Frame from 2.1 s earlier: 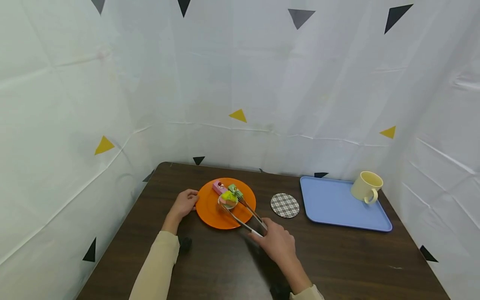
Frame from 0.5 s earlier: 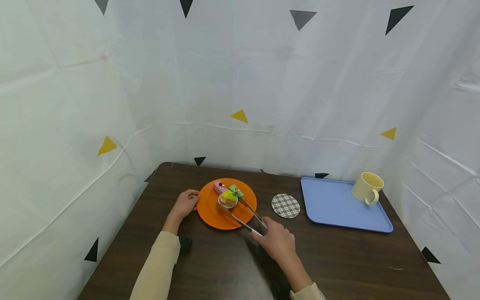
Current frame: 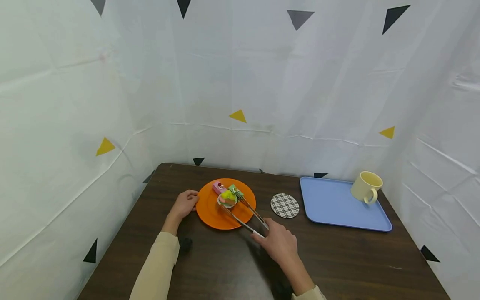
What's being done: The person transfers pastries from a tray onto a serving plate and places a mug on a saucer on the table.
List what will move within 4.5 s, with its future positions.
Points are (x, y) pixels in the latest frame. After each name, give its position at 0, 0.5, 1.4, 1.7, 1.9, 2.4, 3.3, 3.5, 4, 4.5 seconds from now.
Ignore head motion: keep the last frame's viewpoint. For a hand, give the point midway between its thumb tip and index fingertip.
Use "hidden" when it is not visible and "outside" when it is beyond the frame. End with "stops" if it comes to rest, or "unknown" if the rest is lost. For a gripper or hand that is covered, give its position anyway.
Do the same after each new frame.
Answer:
metal serving tongs: (251, 220) (255, 221) (275, 224) (288, 225) (295, 227) (321, 234) (355, 240) (359, 241) (365, 241) (368, 240)
right hand: (258, 224) (263, 227) (279, 227) (291, 228) (298, 229) (323, 239) (355, 245) (359, 246) (365, 247) (366, 247)

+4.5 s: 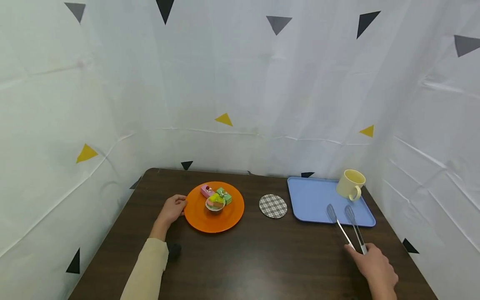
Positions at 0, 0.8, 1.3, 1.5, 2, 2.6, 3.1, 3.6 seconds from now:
left hand: (191, 197) (191, 197) (191, 197) (191, 197) (189, 194) (204, 173) (238, 177) (251, 180)
right hand: (352, 243) (350, 243) (348, 245) (350, 244) (363, 233) (373, 214) (371, 200) (365, 194)

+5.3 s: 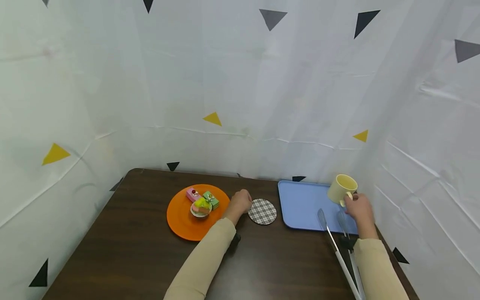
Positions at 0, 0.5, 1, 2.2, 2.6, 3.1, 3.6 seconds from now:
pale yellow mug: (342, 189) (342, 190) (342, 191) (344, 191) (344, 188) (339, 183) (328, 179)

